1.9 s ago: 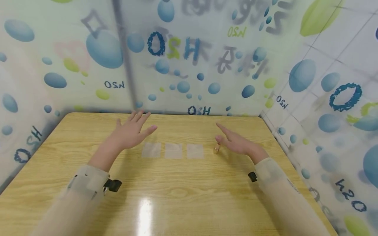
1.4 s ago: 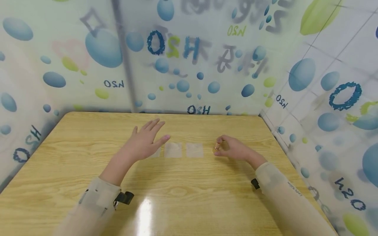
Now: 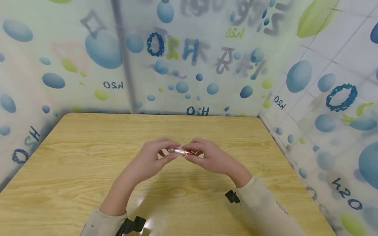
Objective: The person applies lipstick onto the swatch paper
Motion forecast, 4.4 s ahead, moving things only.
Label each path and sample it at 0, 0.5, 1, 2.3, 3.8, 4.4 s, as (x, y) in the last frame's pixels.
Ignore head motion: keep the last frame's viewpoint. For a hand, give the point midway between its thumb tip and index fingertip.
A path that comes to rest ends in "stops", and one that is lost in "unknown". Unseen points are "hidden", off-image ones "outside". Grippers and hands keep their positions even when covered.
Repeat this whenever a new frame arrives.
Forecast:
rose-gold tube of red lipstick: (182, 151) (184, 151) (184, 154) (194, 146) stops
clear plastic lipstick cap: (173, 150) (172, 151) (172, 154) (139, 136) (122, 147) (123, 147)
left hand: (177, 151) (173, 151) (175, 155) (138, 136) (124, 148) (123, 143)
right hand: (179, 154) (178, 154) (179, 158) (189, 148) stops

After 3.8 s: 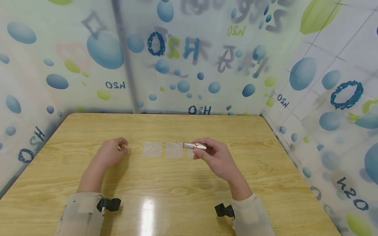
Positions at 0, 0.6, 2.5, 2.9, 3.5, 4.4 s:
rose-gold tube of red lipstick: (195, 146) (196, 145) (183, 147) stops
right hand: (190, 148) (191, 147) (181, 151) (182, 153) stops

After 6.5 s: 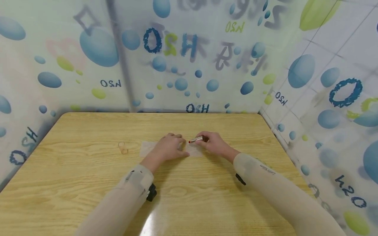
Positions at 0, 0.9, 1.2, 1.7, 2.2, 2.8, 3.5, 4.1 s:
rose-gold tube of red lipstick: (197, 139) (195, 138) (194, 138) (194, 139) (195, 139) (197, 141) (201, 143) (205, 145)
right hand: (192, 141) (189, 140) (189, 140) (188, 141) (189, 142) (191, 144) (194, 146) (199, 149)

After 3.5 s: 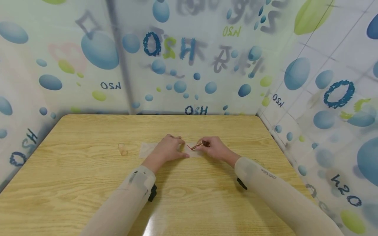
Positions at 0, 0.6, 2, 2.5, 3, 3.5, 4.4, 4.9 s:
rose-gold tube of red lipstick: (200, 144) (203, 146) (208, 146) (205, 138) (203, 131) (197, 128) (181, 130) (169, 136)
right hand: (193, 147) (197, 150) (202, 147) (200, 140) (199, 131) (194, 128) (178, 133) (166, 140)

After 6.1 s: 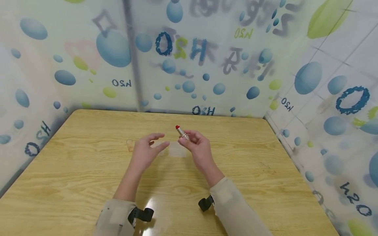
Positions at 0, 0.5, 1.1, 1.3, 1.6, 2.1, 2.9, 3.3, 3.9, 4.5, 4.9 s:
rose-gold tube of red lipstick: (182, 133) (184, 133) (184, 138) (182, 139) (181, 138) (180, 139) (180, 139) (181, 141) (186, 145) (191, 144) (196, 134)
left hand: (164, 139) (166, 145) (169, 147) stops
right hand: (178, 136) (179, 134) (181, 138) (178, 139) (176, 139) (175, 139) (173, 142) (174, 144) (181, 148) (186, 145) (190, 135)

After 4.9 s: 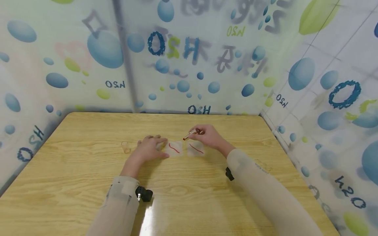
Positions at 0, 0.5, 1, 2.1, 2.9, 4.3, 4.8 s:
rose-gold tube of red lipstick: (191, 134) (184, 129) (177, 129) (163, 134) (161, 134) (154, 134) (154, 135)
left hand: (165, 147) (159, 143) (144, 145) (145, 146) (145, 141) (147, 160) (147, 161)
right hand: (185, 135) (179, 130) (172, 130) (157, 136) (156, 135) (149, 135) (149, 137)

